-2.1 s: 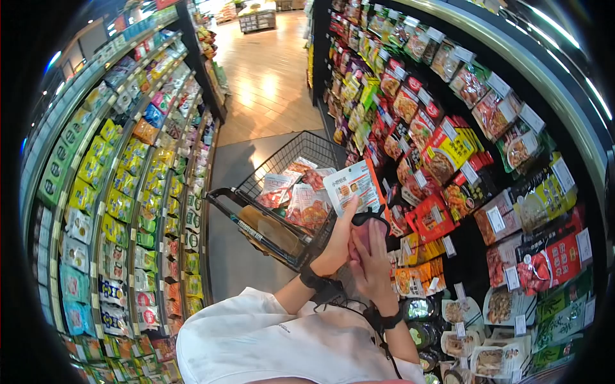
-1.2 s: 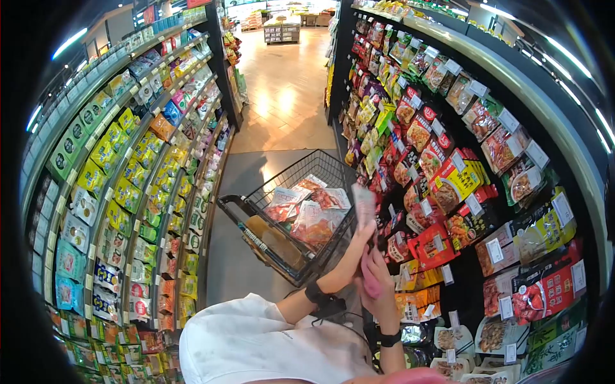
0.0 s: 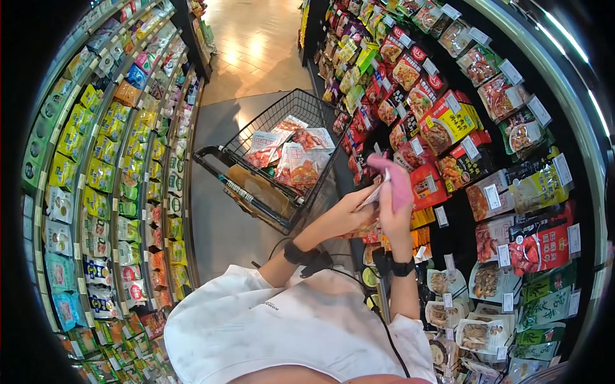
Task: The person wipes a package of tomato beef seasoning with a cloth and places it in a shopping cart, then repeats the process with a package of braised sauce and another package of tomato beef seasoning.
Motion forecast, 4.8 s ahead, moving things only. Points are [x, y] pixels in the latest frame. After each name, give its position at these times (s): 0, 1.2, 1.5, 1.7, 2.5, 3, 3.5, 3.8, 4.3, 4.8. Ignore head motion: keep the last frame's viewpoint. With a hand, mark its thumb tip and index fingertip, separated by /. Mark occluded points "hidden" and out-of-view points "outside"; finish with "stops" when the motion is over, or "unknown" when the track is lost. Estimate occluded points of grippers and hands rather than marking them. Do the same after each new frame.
pink cloth: [396, 180] [424, 205] [384, 172] [360, 171] [403, 195] [395, 195] [360, 203] [341, 162] [441, 213] [490, 260]
tomato beef seasoning packet: [373, 200] [395, 191] [372, 194] [366, 205] [384, 171] [364, 189] [337, 205] [285, 137] [284, 142] [284, 142]
left hand: [377, 209]/[386, 191] [379, 186]/[360, 151] [394, 197]/[380, 162] [380, 187]/[381, 176] [384, 191]/[357, 150] [358, 166]/[368, 171] [336, 189]/[338, 170] [321, 191]/[328, 180] [359, 186]/[367, 185] [381, 190]/[388, 191]
right hand: [385, 183]/[381, 164] [410, 190]/[413, 181] [393, 192]/[387, 168] [373, 195]/[366, 165] [386, 193]/[394, 179] [380, 194]/[382, 184] [349, 201]/[350, 198] [338, 162]/[337, 156] [440, 210]/[438, 209] [498, 253]/[497, 253]

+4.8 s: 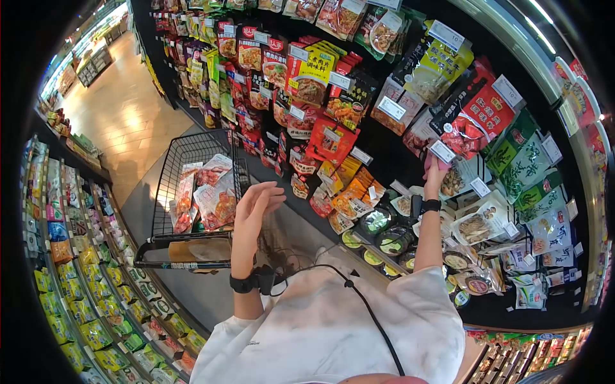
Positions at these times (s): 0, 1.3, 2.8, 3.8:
pink cloth: [434, 161] [355, 186] [313, 198] [260, 164]
braised sauce packet: [424, 133] [312, 197] [262, 176] [280, 203]
left hand: [265, 192]/[274, 186] [301, 204]/[301, 190] [237, 175]/[245, 165] [274, 190]/[287, 188]
right hand: [437, 150]/[437, 150] [350, 193]/[350, 179] [292, 201]/[285, 189] [276, 179]/[264, 161]

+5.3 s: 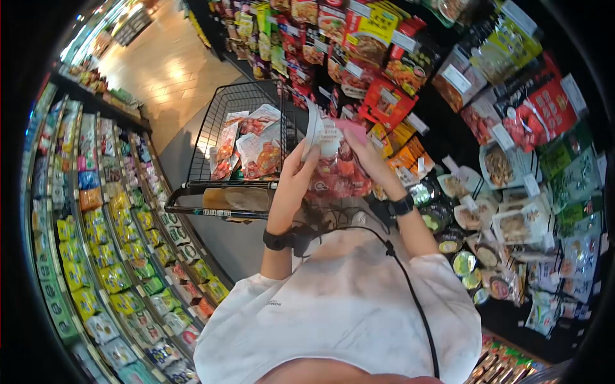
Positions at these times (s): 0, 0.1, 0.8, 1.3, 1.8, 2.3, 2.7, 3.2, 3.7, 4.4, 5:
pink cloth: [352, 132] [349, 143] [310, 154] [331, 139] [460, 111] [471, 95] [458, 109] [408, 142] [373, 133] [358, 129] [382, 145]
braised sauce packet: [334, 158] [324, 153] [304, 164] [226, 147] stops
tomato beef seasoning packet: [458, 81] [458, 81] [458, 81] [458, 81] [458, 81] [458, 77] [443, 95] [365, 132] [342, 133] [335, 134] [326, 132]
left hand: [317, 151]/[317, 136] [300, 148]/[304, 134] [265, 174]/[267, 158] [274, 161]/[282, 152] [300, 143]/[311, 136] [299, 146]/[310, 138] [313, 143]/[324, 137] [334, 146]/[317, 129] [341, 142]/[334, 124] [329, 132]/[331, 123] [296, 127]/[296, 119]
right hand: [345, 132]/[336, 126] [342, 139]/[330, 136] [301, 163]/[301, 161] [325, 141]/[323, 134] [460, 108]/[458, 106] [465, 88]/[464, 91] [461, 104]/[460, 101] [410, 140]/[407, 129] [366, 147]/[374, 120] [348, 148]/[365, 113] [364, 145]/[363, 131]

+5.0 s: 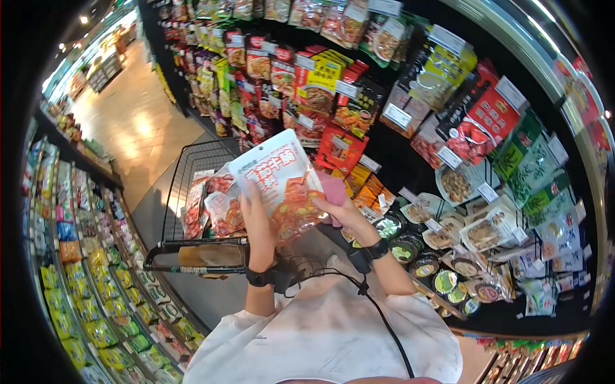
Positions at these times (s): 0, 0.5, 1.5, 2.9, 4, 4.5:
pink cloth: [332, 192] [275, 199] [290, 184] [334, 193] [281, 208] [302, 202]
tomato beef seasoning packet: [282, 187] [272, 188] [258, 191] [287, 183] [277, 181] [266, 183]
left hand: [254, 187]/[254, 178] [257, 189]/[267, 178] [223, 195]/[250, 177] [266, 191]/[266, 180] [265, 185]/[269, 177] [227, 197]/[234, 186]
right hand: [314, 195]/[314, 182] [279, 216]/[276, 180] [282, 201]/[282, 177] [318, 196]/[320, 185] [281, 219]/[278, 191] [287, 199]/[289, 193]

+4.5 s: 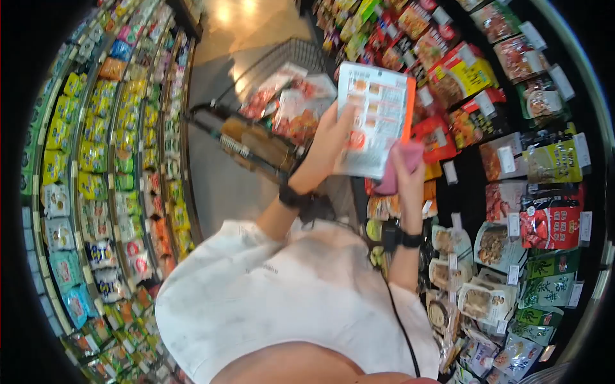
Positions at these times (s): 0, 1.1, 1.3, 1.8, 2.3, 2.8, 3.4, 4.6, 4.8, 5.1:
pink cloth: [404, 163] [389, 150] [382, 143] [343, 127] [453, 202] [495, 222] [493, 219] [436, 161] [473, 157] [450, 141]
tomato beef seasoning packet: [374, 120] [364, 115] [365, 140] [290, 96] stops
braised sauce packet: [502, 202] [502, 202] [502, 202] [502, 202] [502, 202] [502, 202] [503, 199] [439, 153] [428, 167] [422, 161]
left hand: [350, 105]/[360, 101] [328, 102]/[326, 89] [311, 109]/[317, 98] [309, 139]/[328, 132] [430, 266]/[489, 236] [435, 315]/[491, 313] [455, 260]/[485, 254] [430, 160]/[435, 138] [425, 179]/[436, 153] [421, 171]/[430, 153]
right hand: [396, 150]/[396, 146] [378, 138]/[382, 132] [371, 137]/[377, 135] [339, 130]/[341, 131] [458, 197]/[458, 196] [506, 215]/[509, 217] [506, 213]/[509, 215] [423, 169]/[455, 148] [426, 167]/[452, 145] [434, 153]/[454, 129]

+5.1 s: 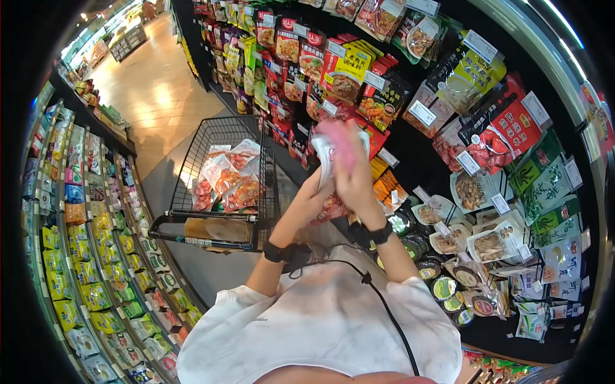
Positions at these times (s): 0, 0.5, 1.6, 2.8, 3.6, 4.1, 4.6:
pink cloth: [337, 144] [343, 146] [315, 149] [299, 185] [434, 134] [429, 153] [407, 166]
braised sauce packet: [334, 173] [309, 144] [316, 172] [220, 180] stops
tomato beef seasoning packet: [427, 109] [427, 109] [427, 109] [427, 109] [427, 109] [416, 132] [382, 167]
left hand: [334, 184]/[335, 163] [268, 147]/[291, 137] [294, 157]/[307, 156] [263, 205]/[276, 195] [344, 172]/[350, 172] [379, 166]/[380, 165] [382, 170]/[375, 162]
right hand: [330, 164]/[334, 132] [330, 160]/[327, 141] [303, 145]/[306, 123] [291, 186]/[291, 176] [433, 127]/[435, 130] [431, 146]/[432, 143] [407, 158]/[404, 154]

